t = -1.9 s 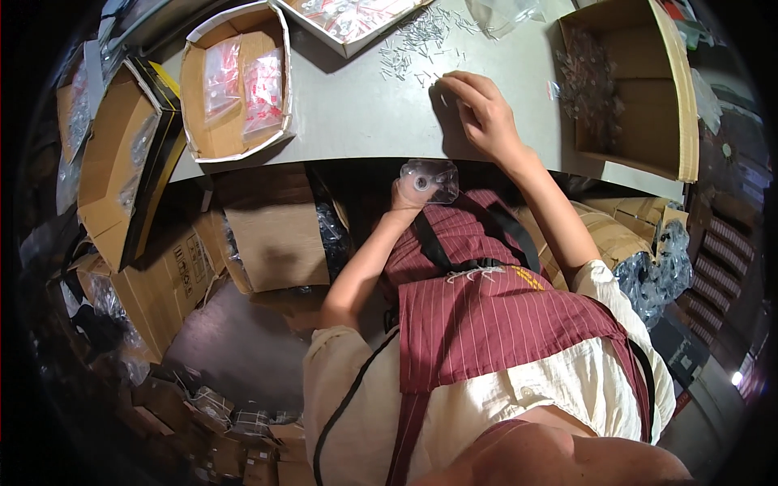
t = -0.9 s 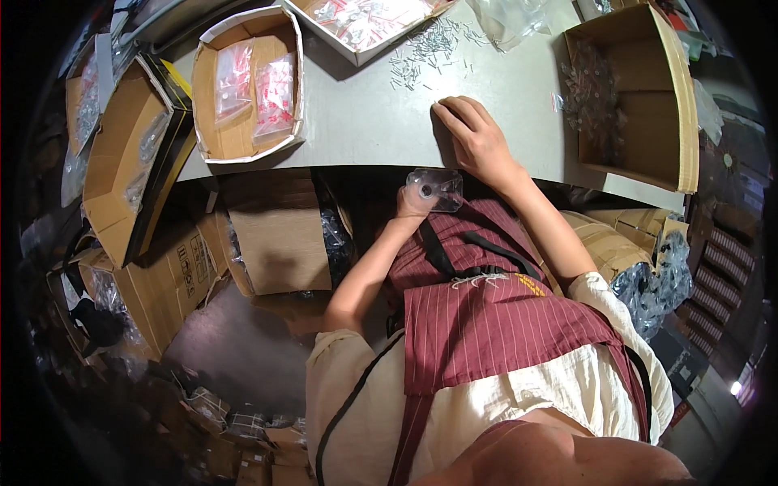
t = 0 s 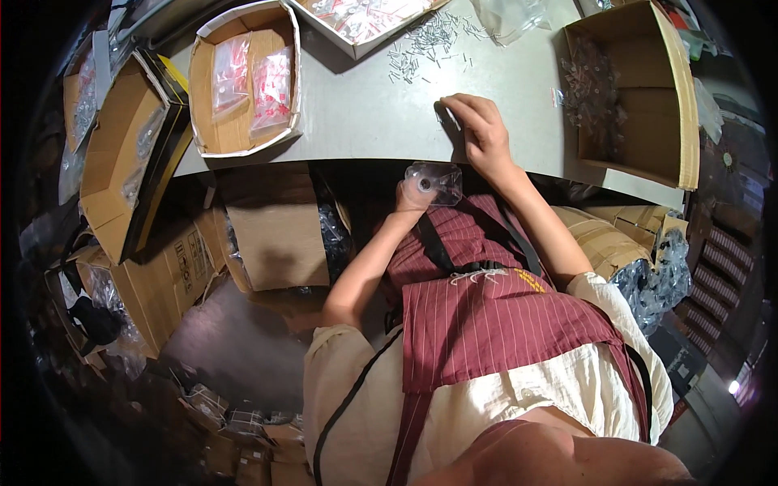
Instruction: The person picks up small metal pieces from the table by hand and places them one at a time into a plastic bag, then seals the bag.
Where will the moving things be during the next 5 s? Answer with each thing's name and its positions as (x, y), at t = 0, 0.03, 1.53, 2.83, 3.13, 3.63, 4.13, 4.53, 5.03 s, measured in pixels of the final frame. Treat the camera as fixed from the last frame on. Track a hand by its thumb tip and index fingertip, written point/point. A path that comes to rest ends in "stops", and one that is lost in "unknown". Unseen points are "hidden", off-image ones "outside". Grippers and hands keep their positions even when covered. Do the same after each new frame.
clear plastic funnel: (433, 183) (433, 183) (430, 183) (421, 185) (433, 186) (430, 190) (425, 183) (432, 201) (436, 187)
small clear zip bag: hidden hidden hidden hidden hidden hidden (385, 214) (406, 189) (446, 143)
left hand: (444, 178)/(440, 169) (445, 178)/(440, 169) (439, 178)/(434, 175) (445, 173)/(438, 161) (442, 177)/(435, 171) (437, 189)/(432, 183) (406, 201)/(391, 209) (451, 153)/(430, 160) (462, 142)/(452, 132)
right hand: (461, 123)/(447, 103) (461, 123)/(446, 104) (458, 117)/(461, 85) (454, 139)/(446, 183) (516, 109)/(493, 130) (486, 130)/(475, 147) (430, 220)/(410, 198) (443, 193)/(437, 163) (479, 167)/(475, 139)

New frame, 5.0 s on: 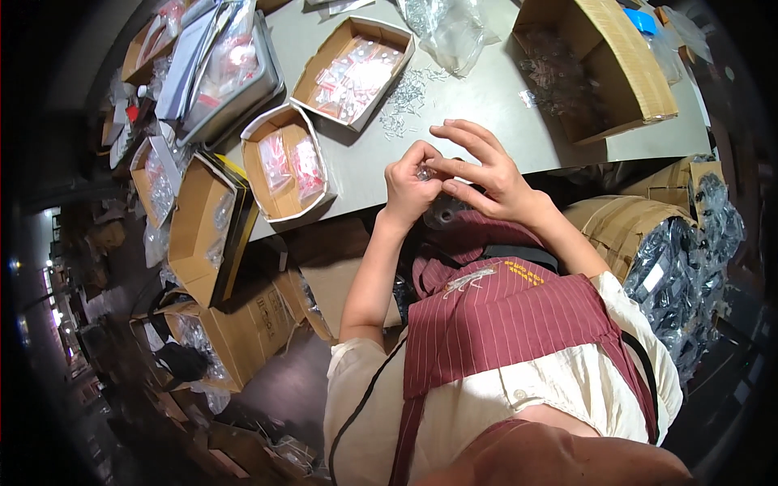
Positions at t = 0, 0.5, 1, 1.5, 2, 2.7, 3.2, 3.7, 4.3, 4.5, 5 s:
small clear zip bag: (425, 174) (446, 155) (472, 147) (486, 123) (477, 154) (462, 164) (460, 153) (544, 67) hidden hidden hidden
small clear zip bag: hidden hidden hidden hidden hidden hidden hidden hidden (365, 47) (385, 45) (473, 140)
left hand: (447, 169)/(434, 164) (473, 155)/(458, 137) (454, 123)/(488, 118) (476, 114)/(476, 113) (475, 140)/(470, 143) (459, 148)/(457, 152) (454, 141)/(451, 146) (404, 68)/(397, 61) (360, 39)/(362, 37) (382, 37)/(379, 33) (467, 138)/(464, 127)
right hand: (449, 183)/(436, 164) (469, 167)/(457, 150) (492, 147)/(483, 137) (500, 111)/(500, 104) (482, 143)/(482, 145) (468, 148)/(470, 149) (468, 151)/(471, 152) (544, 88)/(531, 88) (483, 144)/(479, 143) (482, 138)/(479, 137) (478, 139)/(473, 119)

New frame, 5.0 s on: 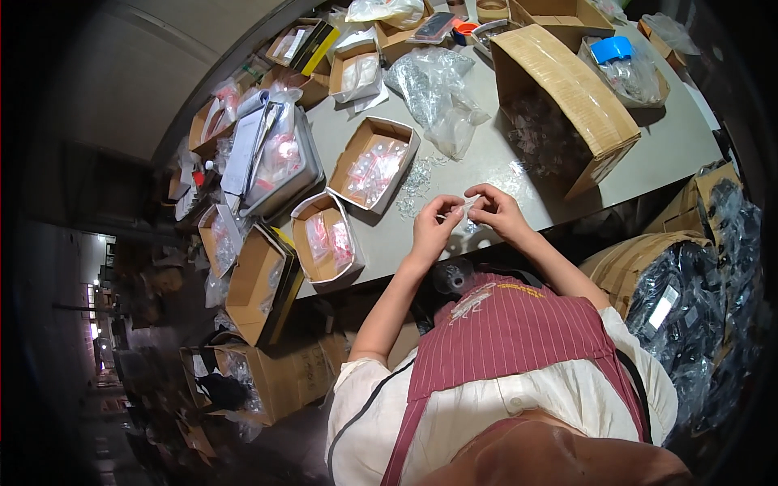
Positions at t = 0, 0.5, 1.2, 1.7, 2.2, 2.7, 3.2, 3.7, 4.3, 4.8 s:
small clear zip bag: (467, 214) (463, 240) (459, 233) (458, 236) (462, 243) (467, 245) (463, 254) (461, 242) (457, 241) (451, 241)
left hand: (461, 212)/(460, 203) (458, 228)/(456, 224) (454, 228)/(451, 229) (452, 232)/(446, 216) (450, 231)/(444, 221) (469, 234)/(460, 246) (463, 239)/(464, 251) (454, 234)/(454, 228) (452, 235)/(448, 233) (440, 231)/(432, 227)
right hand: (468, 212)/(466, 196) (461, 234)/(456, 208) (464, 232)/(456, 213) (461, 232)/(458, 222) (460, 241)/(468, 241) (468, 249)/(472, 247) (466, 248)/(478, 248) (463, 241)/(465, 242) stops

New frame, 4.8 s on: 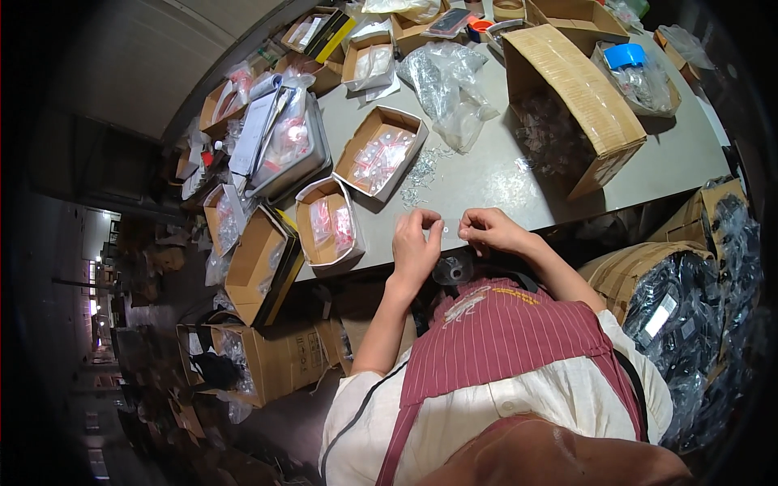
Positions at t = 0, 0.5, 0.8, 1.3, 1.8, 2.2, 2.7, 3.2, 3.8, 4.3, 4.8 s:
small clear zip bag: (451, 232) (456, 232) (459, 231) (458, 229) (458, 220) (461, 225) (459, 225) (455, 225) (458, 229) (468, 217) (468, 223)
left hand: (440, 222)/(433, 217) (452, 225)/(451, 234) (457, 222)/(456, 232) (455, 221)/(458, 230) (456, 216)/(452, 219) (454, 221)/(456, 223) (452, 223)/(455, 222) (455, 225)/(451, 224) (456, 224)/(451, 229) (466, 229)/(458, 220) (473, 234)/(462, 212)
right hand: (460, 234)/(465, 237) (459, 231)/(467, 234) (459, 232)/(467, 234) (461, 227)/(468, 232) (462, 225)/(461, 216) (466, 221)/(462, 220) (469, 222)/(462, 217) (461, 230)/(454, 216) (463, 227)/(468, 223) (475, 213)/(477, 207) (471, 217)/(469, 214)

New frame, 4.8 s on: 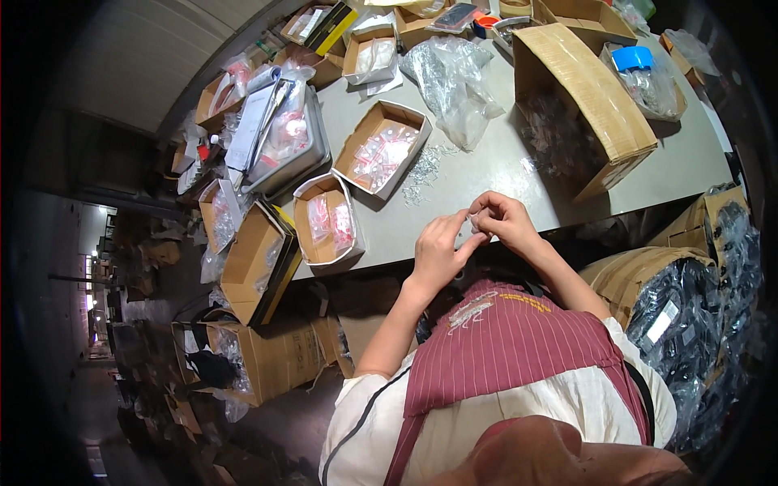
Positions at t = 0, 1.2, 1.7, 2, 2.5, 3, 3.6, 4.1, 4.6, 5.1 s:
clear plastic funnel: (457, 270) (457, 270) (457, 270) (457, 270) (457, 270) (457, 270) (475, 263) stops
small clear zip bag: (473, 224) (471, 227) (463, 225) (458, 233) hidden hidden hidden hidden hidden hidden
left hand: (478, 236)/(467, 213) (467, 225)/(476, 230) (455, 226)/(464, 222) (450, 225)/(451, 219) (450, 247)/(445, 243) (422, 277)/(414, 291) (487, 270)/(477, 271) (483, 271)/(478, 268) (485, 272)/(482, 268) (485, 266)/(480, 261)
right hand: (476, 218)/(474, 215) (474, 231)/(476, 224) (472, 225)/(474, 223) (469, 234)/(470, 231) (446, 266)/(444, 257) (458, 158)/(468, 132) (444, 209)/(444, 171) (448, 236)/(444, 199) stops

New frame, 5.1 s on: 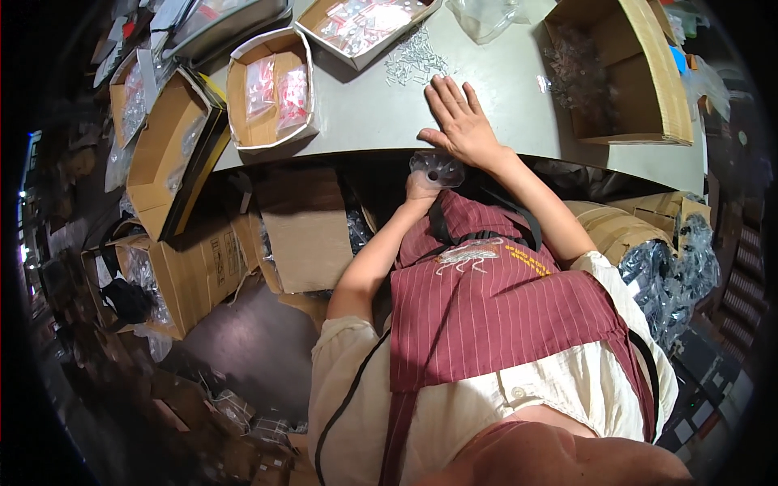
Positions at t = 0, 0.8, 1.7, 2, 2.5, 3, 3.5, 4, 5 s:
bunch of small metal screws: hidden (443, 83) (453, 109) (453, 109) (453, 111) (462, 110) (452, 114) hidden hidden
right hand: (423, 133)/(430, 88) (469, 111)/(447, 85) (483, 122)/(466, 104) (481, 127)/(463, 108) (469, 124)/(453, 104) (495, 117)/(479, 94) (466, 121)/(451, 105) (458, 165)/(442, 161) (457, 83)/(452, 76)

